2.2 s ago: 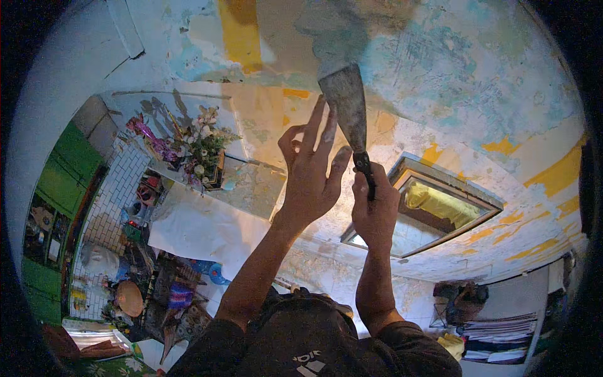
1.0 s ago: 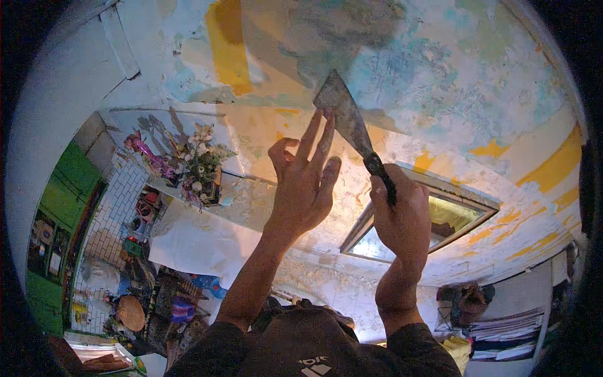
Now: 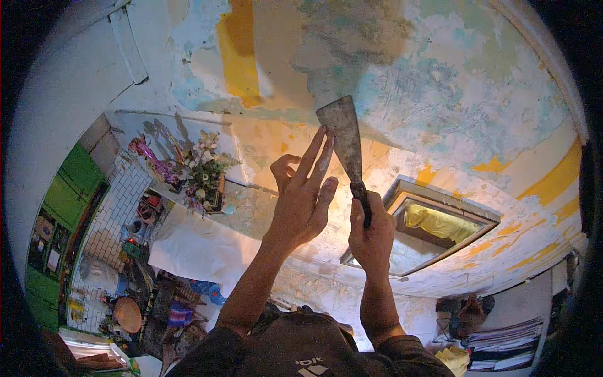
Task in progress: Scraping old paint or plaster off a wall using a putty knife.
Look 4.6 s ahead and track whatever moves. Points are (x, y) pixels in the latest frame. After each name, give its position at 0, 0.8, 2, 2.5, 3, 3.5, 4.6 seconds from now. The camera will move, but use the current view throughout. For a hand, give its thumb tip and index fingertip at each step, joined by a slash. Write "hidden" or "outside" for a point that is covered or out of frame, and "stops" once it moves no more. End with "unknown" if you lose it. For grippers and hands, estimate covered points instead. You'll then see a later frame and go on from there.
metal putty knife with black handle: (349, 154) (342, 151) (344, 154) (342, 149) (355, 156) (346, 148) (340, 199)
left hand: (333, 181)/(330, 143) (329, 181)/(326, 142) (326, 188)/(326, 150) (328, 196)/(334, 154) (326, 194)/(330, 157) (306, 162)/(301, 146) (315, 156)/(325, 180)
right hand: (353, 201)/(356, 200) (347, 201)/(350, 196) (339, 196)/(340, 195) (342, 195)/(346, 186) (359, 201)/(360, 198) (355, 191)/(359, 187) (334, 241)/(330, 240)

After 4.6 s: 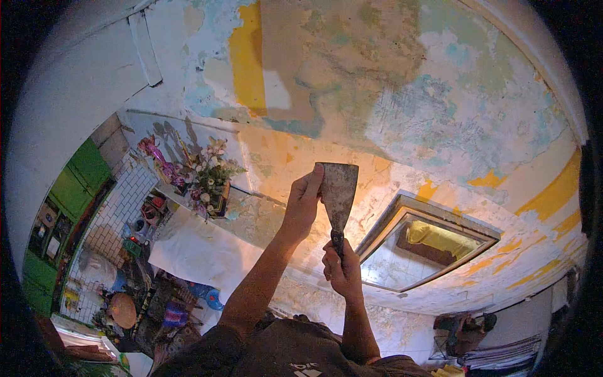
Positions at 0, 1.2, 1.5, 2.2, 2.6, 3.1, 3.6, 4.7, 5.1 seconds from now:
metal putty knife with black handle: (337, 209) (333, 184) (332, 173) (334, 169) (332, 168) (340, 174) (336, 164) (347, 173) (327, 149)
left hand: (316, 167)/(324, 189) (336, 197)/(316, 161) (332, 193)/(325, 157) (329, 189)/(327, 156) (328, 190)/(326, 154) (336, 195)/(335, 158) (331, 190)/(332, 154) (332, 195)/(338, 161) (310, 183)/(318, 151)
right hand: (330, 250)/(327, 249) (332, 224)/(325, 230) (327, 212)/(325, 216) (325, 210)/(325, 213) (327, 210)/(326, 211) (331, 208)/(329, 212) (332, 207)/(330, 212) (339, 209)/(340, 214) (324, 196)/(328, 202)

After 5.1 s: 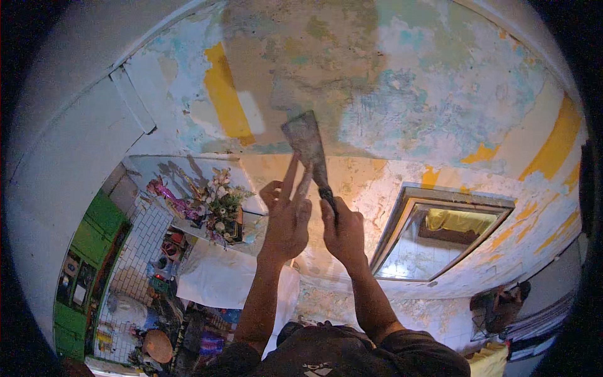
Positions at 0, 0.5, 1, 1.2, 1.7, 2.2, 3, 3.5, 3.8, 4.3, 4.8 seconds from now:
metal putty knife with black handle: (316, 162) (335, 176) (334, 172) (326, 166) (325, 165) (321, 163) (323, 160) (329, 167) (314, 152) (330, 167) (319, 156)
left hand: (305, 197)/(306, 166) (323, 204)/(326, 171) (327, 206)/(329, 172) (318, 198)/(318, 165) (308, 201)/(315, 167) (310, 196)/(317, 164) (313, 194)/(313, 159) (317, 199)/(322, 164) (304, 190)/(304, 151) (316, 199)/(323, 165) (308, 189)/(311, 156)
right hand: (323, 206)/(329, 211) (341, 213)/(344, 222) (338, 210)/(341, 214) (333, 207)/(338, 211) (330, 210)/(335, 217) (330, 206)/(334, 215) (331, 205)/(332, 212) (332, 207)/(335, 214) (321, 198)/(324, 207) (330, 203)/(332, 214) (328, 203)/(330, 212)

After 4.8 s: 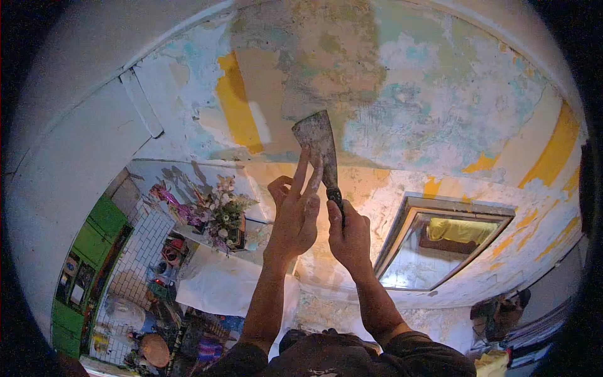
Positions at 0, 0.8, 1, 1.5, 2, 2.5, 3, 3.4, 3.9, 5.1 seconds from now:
metal putty knife with black handle: (326, 165) (332, 168) (328, 159) (328, 157) (334, 151) (326, 147) (332, 151) (318, 148) (319, 146) (366, 203)
left hand: (316, 197)/(319, 165) (316, 199)/(324, 163) (316, 196)/(321, 160) (319, 196)/(323, 160) (317, 197)/(322, 159) (318, 193)/(320, 156) (322, 200)/(327, 162) (298, 188)/(305, 168) (259, 154)/(252, 151) (276, 123)/(269, 121)
right hand: (334, 211)/(336, 220) (333, 209)/(338, 217) (338, 206)/(339, 217) (342, 201)/(350, 212) (355, 195)/(366, 201) (350, 192)/(361, 196) (351, 194)/(363, 201) (339, 190)/(351, 196) (340, 192)/(351, 197) (377, 236)/(384, 249)

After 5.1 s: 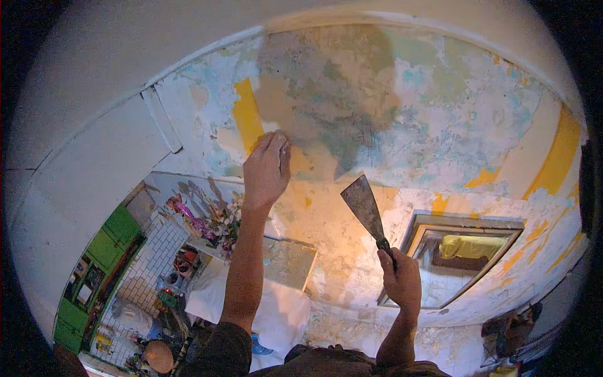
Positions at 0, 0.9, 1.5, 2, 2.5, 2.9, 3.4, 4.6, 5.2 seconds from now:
metal putty knife with black handle: (371, 220) (358, 228) (344, 204) (339, 195) (347, 196) (342, 196) (337, 202) (334, 212) (335, 205)
left hand: (288, 145)/(281, 143) (334, 221)/(344, 224) (332, 189)/(340, 194) (327, 183)/(334, 195) (332, 185)/(338, 192) (329, 185)/(336, 194) (324, 187)/(331, 197) (322, 191)/(330, 196) (321, 182)/(330, 190)
right hand: (382, 251)/(389, 264) (367, 259)/(368, 271) (353, 238)/(351, 237) (352, 238)/(353, 237) (361, 233)/(364, 237) (360, 235)/(361, 237) (349, 240)/(351, 245) (337, 241)/(337, 245) (339, 238)/(339, 241)

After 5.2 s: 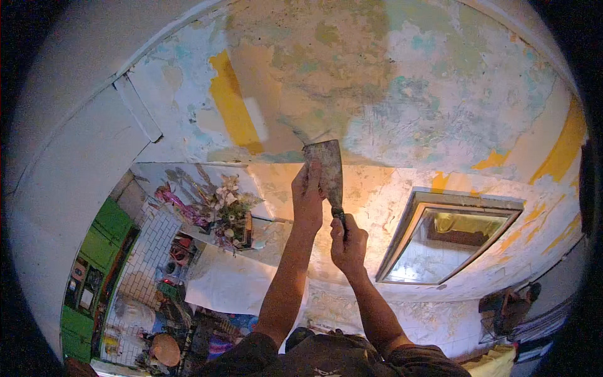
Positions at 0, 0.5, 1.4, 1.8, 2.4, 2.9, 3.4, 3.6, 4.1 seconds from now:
metal putty knife with black handle: (332, 187) (319, 176) (329, 188) (320, 179) (331, 184) (330, 188) (321, 179) (331, 191) (321, 176)
right hand: (338, 222)/(337, 225) (327, 215)/(329, 218) (340, 226)/(342, 231) (332, 220)/(335, 225) (340, 225)/(341, 229) (339, 224)/(341, 232) (332, 222)/(335, 227) stops

